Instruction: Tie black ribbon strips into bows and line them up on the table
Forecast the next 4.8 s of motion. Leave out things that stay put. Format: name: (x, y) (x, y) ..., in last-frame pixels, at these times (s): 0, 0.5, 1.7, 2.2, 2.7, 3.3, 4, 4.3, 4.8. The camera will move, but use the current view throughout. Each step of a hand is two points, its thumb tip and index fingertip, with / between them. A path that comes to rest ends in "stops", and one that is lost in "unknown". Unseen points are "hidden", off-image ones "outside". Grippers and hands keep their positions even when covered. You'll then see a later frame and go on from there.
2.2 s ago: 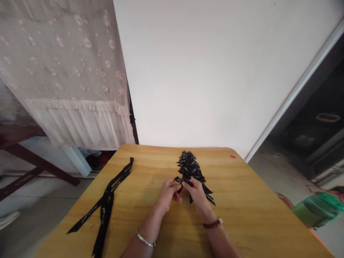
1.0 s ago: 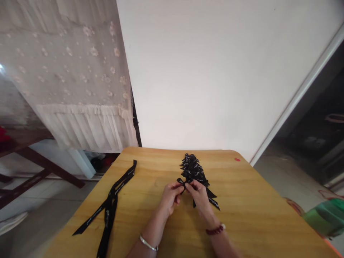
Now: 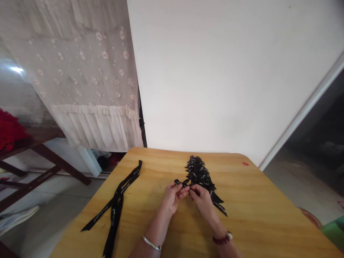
black ribbon bow: (183, 184) (183, 183) (185, 191) (191, 191) (194, 197) (193, 191) (187, 190) (187, 190) (191, 188)
left hand: (184, 184)/(181, 184) (184, 184)/(183, 184) (184, 181)/(184, 187) (192, 191)/(190, 192) (196, 198)/(197, 200) (192, 191)/(192, 192) (188, 184)/(188, 188) (186, 183)/(186, 188) (190, 189)/(188, 189)
right hand: (189, 190)/(190, 194) (192, 187)/(191, 188) (191, 188)/(195, 196) (195, 183)/(195, 191) (191, 190)/(193, 196) (201, 180)/(193, 187) (191, 186)/(194, 194) (191, 186)/(194, 194) (199, 181)/(198, 191)

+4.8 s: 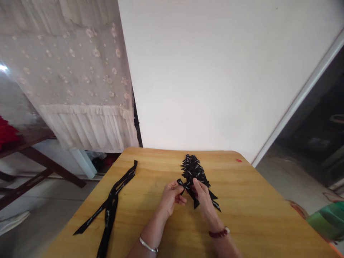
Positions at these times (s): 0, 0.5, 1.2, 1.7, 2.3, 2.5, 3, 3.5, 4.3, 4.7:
right hand: (194, 179)/(193, 189) (186, 185)/(187, 188) (185, 186)/(186, 190) (185, 187)/(185, 190) (185, 185)/(184, 186) (184, 186)/(184, 188) (186, 187)/(187, 189) (186, 188)/(186, 185) (188, 187)/(186, 182) (189, 186)/(190, 194)

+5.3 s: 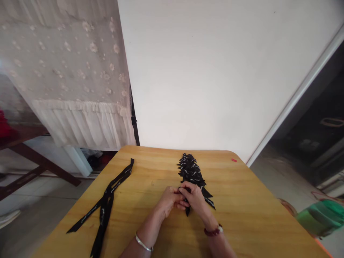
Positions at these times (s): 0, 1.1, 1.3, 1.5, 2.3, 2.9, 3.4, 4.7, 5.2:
black ribbon bow: (185, 197) (180, 188) (180, 188) (182, 187) (190, 194) (215, 208) (199, 196) hidden hidden
left hand: (187, 196)/(187, 196) (179, 182)/(179, 185) (179, 182)/(181, 185) (182, 187)/(180, 187) (186, 190)/(186, 193) (184, 188)/(185, 185) (183, 187)/(186, 183) (213, 191)/(201, 173) unknown
right hand: (181, 188)/(181, 193) (184, 183)/(189, 191) (184, 182)/(189, 190) (186, 180)/(189, 190) (193, 196)/(193, 199) (218, 203)/(218, 208) (205, 193)/(204, 196) (225, 179)/(217, 180) (224, 178)/(217, 179)

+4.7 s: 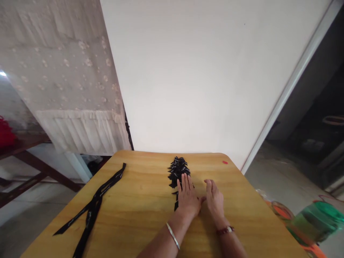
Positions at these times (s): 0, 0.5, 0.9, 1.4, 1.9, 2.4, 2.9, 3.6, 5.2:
right hand: (209, 181)/(204, 182) (208, 180)/(203, 182) (207, 181)/(202, 182) (203, 182)/(199, 186) (202, 183)/(198, 187) (201, 182)/(199, 187) (200, 187)/(200, 189) (200, 187)/(200, 190) (199, 187)/(198, 192)

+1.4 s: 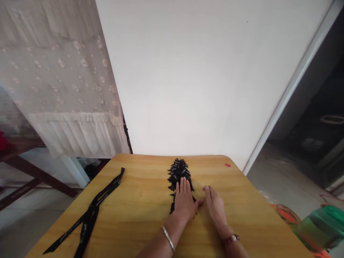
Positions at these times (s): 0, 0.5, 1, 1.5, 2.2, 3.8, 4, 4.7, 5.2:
black ribbon strip with white lettering: hidden hidden hidden hidden hidden (86, 203) (87, 202) (83, 195) (82, 177)
left hand: (198, 199)/(188, 181) (199, 198)/(189, 178) (171, 206)/(168, 190) (132, 213)/(137, 202) (93, 202)/(93, 205) (91, 192)/(91, 196) (91, 197)/(92, 195) (87, 192)/(89, 189) (78, 181)/(83, 174)
right hand: (207, 188)/(202, 192) (206, 188)/(201, 192) (204, 188)/(203, 193) (203, 193)/(203, 195) stops

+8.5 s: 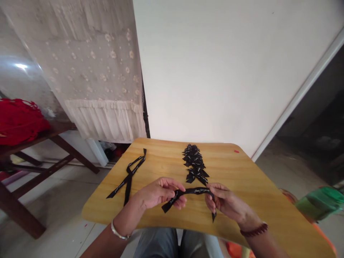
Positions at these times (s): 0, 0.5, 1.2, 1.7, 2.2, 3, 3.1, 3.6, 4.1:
black ribbon strip with white lettering: (193, 191) (191, 187) (194, 187) (195, 184) (194, 184) (196, 179) (196, 182) (195, 181) (193, 175)
left hand: (176, 193)/(184, 190) (169, 180)/(172, 177) (170, 181)/(177, 178) (174, 182)/(179, 178) (176, 184)/(179, 177) (180, 179)/(179, 176) (181, 178)/(179, 175) (181, 177)/(179, 171) (179, 171)/(179, 167)
right hand: (211, 189)/(211, 193) (209, 183)/(199, 184) (213, 187)/(208, 189) (214, 182)/(207, 182) (215, 182)/(208, 180) (216, 184)/(207, 180) (217, 186)/(207, 179) (213, 186)/(207, 178) (210, 177)/(207, 172)

